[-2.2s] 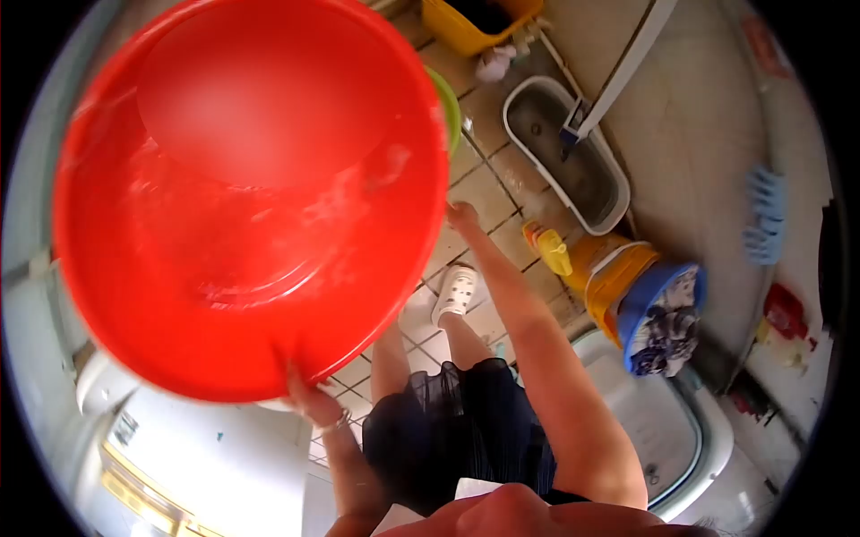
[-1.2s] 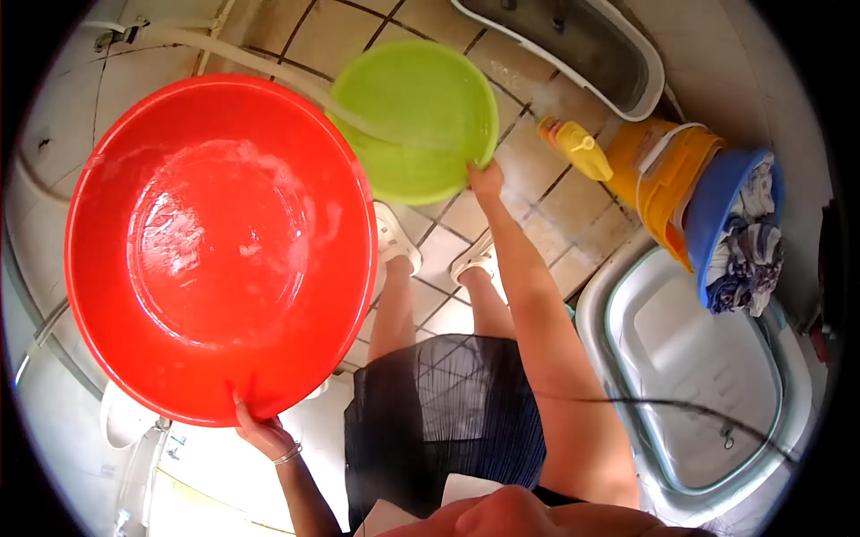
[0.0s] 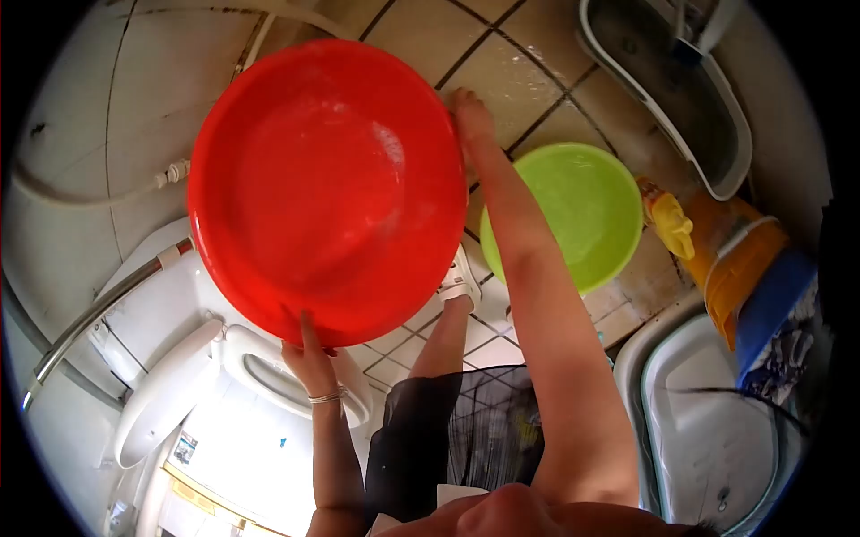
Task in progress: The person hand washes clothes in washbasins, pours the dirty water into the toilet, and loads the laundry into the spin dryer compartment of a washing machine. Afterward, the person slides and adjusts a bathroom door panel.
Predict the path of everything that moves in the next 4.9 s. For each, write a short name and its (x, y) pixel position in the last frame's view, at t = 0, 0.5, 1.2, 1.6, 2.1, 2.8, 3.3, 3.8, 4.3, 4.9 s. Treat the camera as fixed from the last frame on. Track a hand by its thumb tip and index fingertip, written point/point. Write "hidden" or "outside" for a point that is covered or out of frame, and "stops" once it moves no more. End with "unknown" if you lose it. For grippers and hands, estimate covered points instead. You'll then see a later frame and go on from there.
red plastic basin: (328, 192) (342, 131) (415, 69) (415, 69) (424, 78) (439, 84) (435, 63) (390, 47) (435, 47) (393, 72)
beige water hose: (306, 16) outside (323, 68) (367, 13) (288, 92) (283, 38) (316, 105) (247, 116) (282, 131) (349, 46)
left hand: (302, 311)/(313, 320) (321, 246)/(319, 241) unknown
right hand: (454, 110)/(458, 100) (475, 102)/(476, 97) (457, 170)/(455, 163) (471, 133)/(464, 120) (517, 117)/(550, 109) (540, 134)/(545, 130) (536, 123)/(550, 36) (430, 168)/(315, 69) (561, 93)/outside (507, 230)/(523, 222)

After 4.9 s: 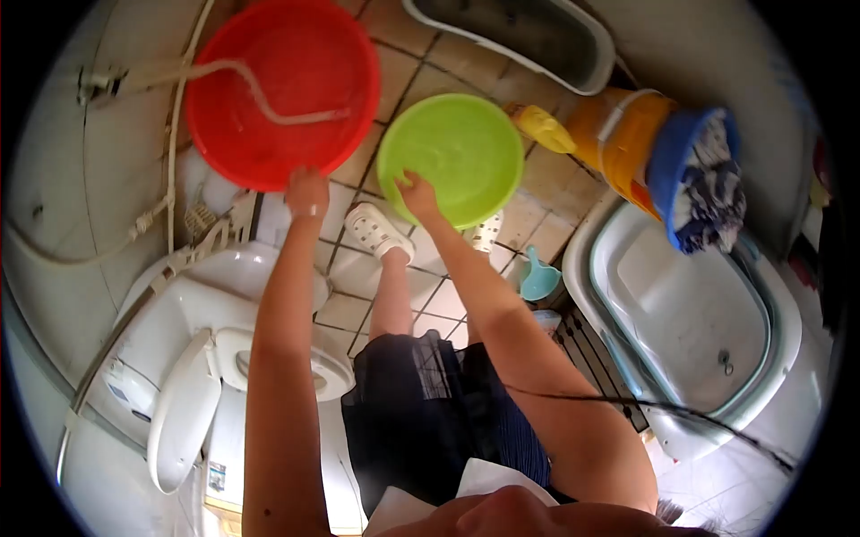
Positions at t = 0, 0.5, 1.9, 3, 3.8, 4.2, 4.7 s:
red plastic basin: (282, 94) (294, 116) stops
green plastic basin: (450, 160) (454, 161) (453, 181) stops
blue patterned clothes: (711, 205) (711, 205) (508, 298) (445, 183) (438, 171) (449, 175) (450, 178)
left hand: (326, 179)/(313, 170) (394, 197)/(378, 187) (493, 306)/(488, 277) (432, 171)/(426, 163) (465, 179)/(459, 167) (459, 183)/(440, 172) (463, 204)/(445, 195)
right hand: (396, 180)/(410, 171) (645, 226)/(667, 217) (583, 385)/(585, 373) (472, 171)/(477, 163) (466, 160)/(464, 160) (452, 182)/(460, 167) (464, 185)/(481, 162)

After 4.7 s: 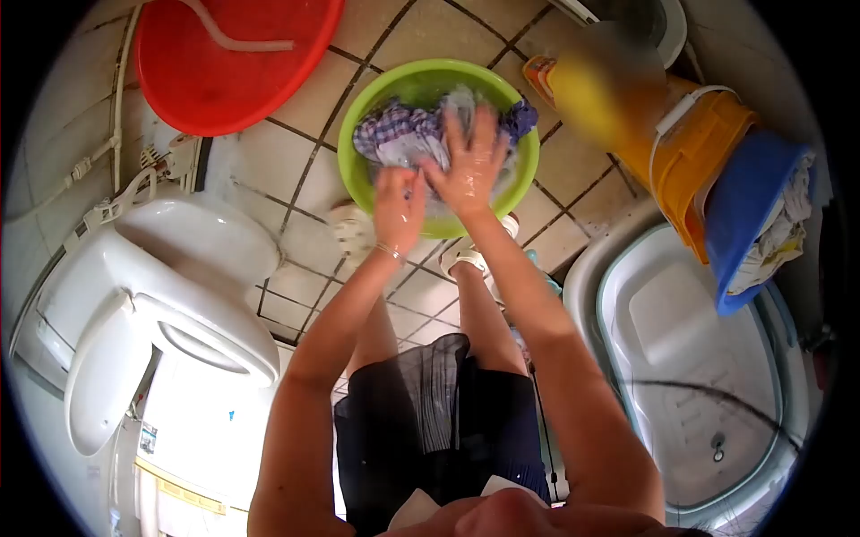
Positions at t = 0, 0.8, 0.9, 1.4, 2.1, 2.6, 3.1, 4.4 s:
blue patterned clothes: (433, 141) (430, 141) (430, 136) (432, 140) (451, 183) (474, 345) (431, 153) (435, 172)
left hand: (435, 179)/(412, 162) (432, 179)/(410, 144) (430, 161)/(408, 123) (451, 187)/(441, 174) (477, 301)/(454, 312) outside (422, 174)/(385, 144) (413, 129)/(398, 125)
right hand: (442, 151)/(473, 121) (455, 164)/(472, 126) (444, 151)/(455, 119) (502, 149)/(521, 141) (502, 169)/(475, 180) (513, 333)/(497, 304) (446, 171)/(470, 140) (448, 127)/(457, 120)

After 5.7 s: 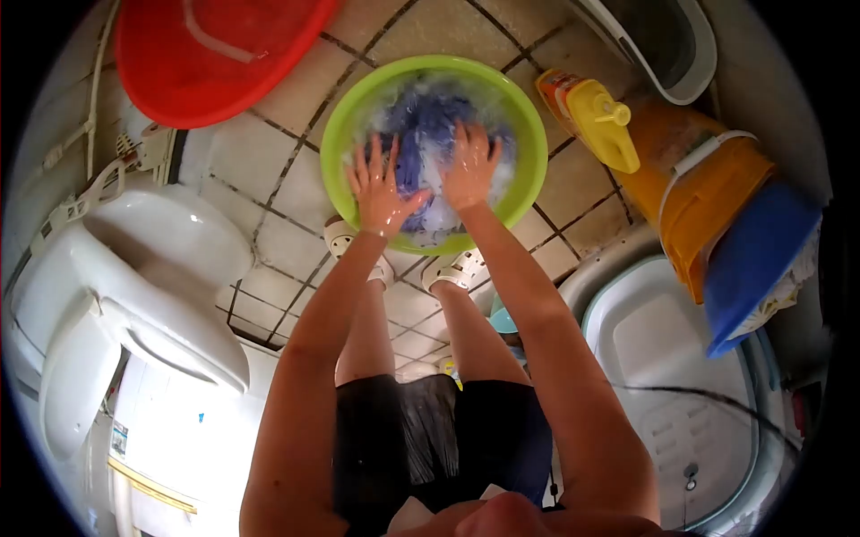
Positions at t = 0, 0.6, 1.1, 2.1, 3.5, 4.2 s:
blue patterned clothes: (430, 145) (420, 172) (428, 176) (450, 371) (275, 234) hidden
left hand: (426, 182)/(388, 149) (466, 213)/(445, 198) (431, 148)/(394, 108) (425, 498)/(400, 447) (96, 341)/(122, 263) (330, 170)/(306, 151)
right hand: (441, 152)/(466, 120) (481, 153)/(507, 144) (438, 154)/(460, 136) (562, 358)/(511, 313) unknown

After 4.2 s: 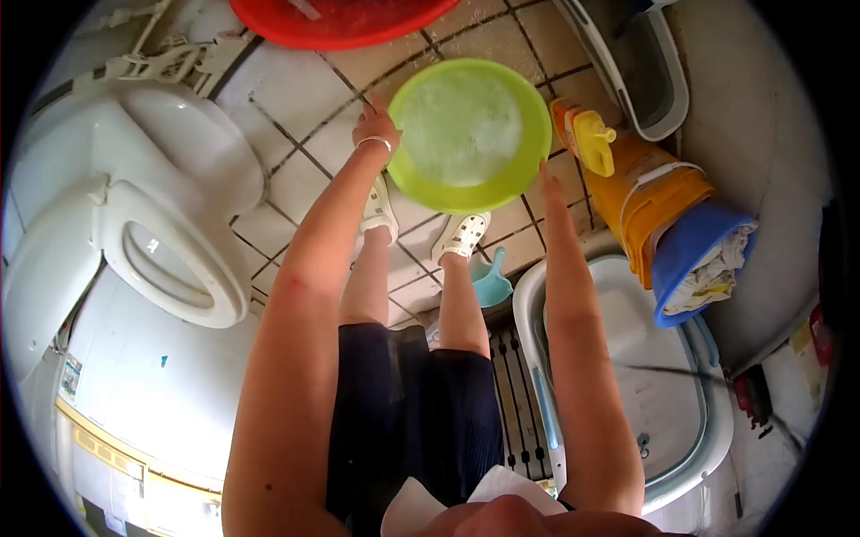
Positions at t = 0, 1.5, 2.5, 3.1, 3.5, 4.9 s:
green plastic basin: (466, 136) (197, 322) (387, 206) (458, 110) (458, 110) hidden
spin dryer outer lid with window: (95, 462) (95, 462) (95, 462) (95, 462) (95, 462) (107, 498)
left hand: (398, 121)/(381, 101) (210, 390)/(219, 392) (345, 425)/(349, 422) (410, 466)/(407, 460) (432, 491)/(438, 483) (133, 494)/(133, 487)
right hand: (542, 155)/(541, 165) (74, 334)/(75, 326) (426, 309)/(442, 290) (429, 206)/(425, 204) (349, 465)/(369, 444) (94, 500)/(96, 496)

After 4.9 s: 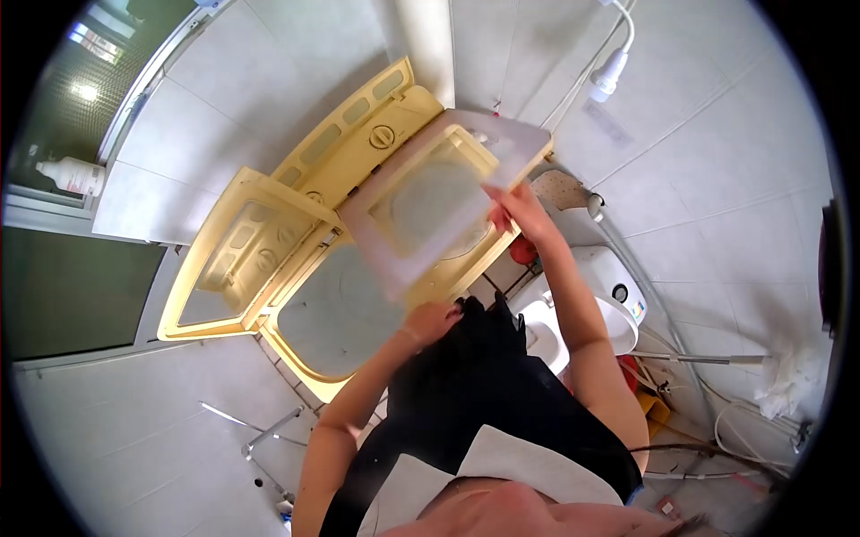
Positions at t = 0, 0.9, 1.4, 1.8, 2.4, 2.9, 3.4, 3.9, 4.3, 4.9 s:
spin dryer outer lid with window: (441, 199) (367, 111) (361, 121) stops
translucent spin dryer inner lid: (438, 208) (411, 132) (394, 150) stops
left hand: (459, 315)/(454, 309) (385, 139)/(380, 122) (366, 243)/(355, 222) (353, 324)/(339, 309) (345, 331)/(332, 320) (354, 325)/(341, 315) (358, 328)/(344, 318) (376, 342)/(343, 347) stops
right hand: (487, 190)/(490, 209) (457, 213)/(470, 217) (450, 217)/(442, 206) (443, 224)/(444, 219) (443, 223)/(441, 216) (455, 234)/(442, 212) (459, 233)/(441, 209) (450, 229)/(442, 212) (437, 228)/(447, 222) (424, 225)/(437, 220)

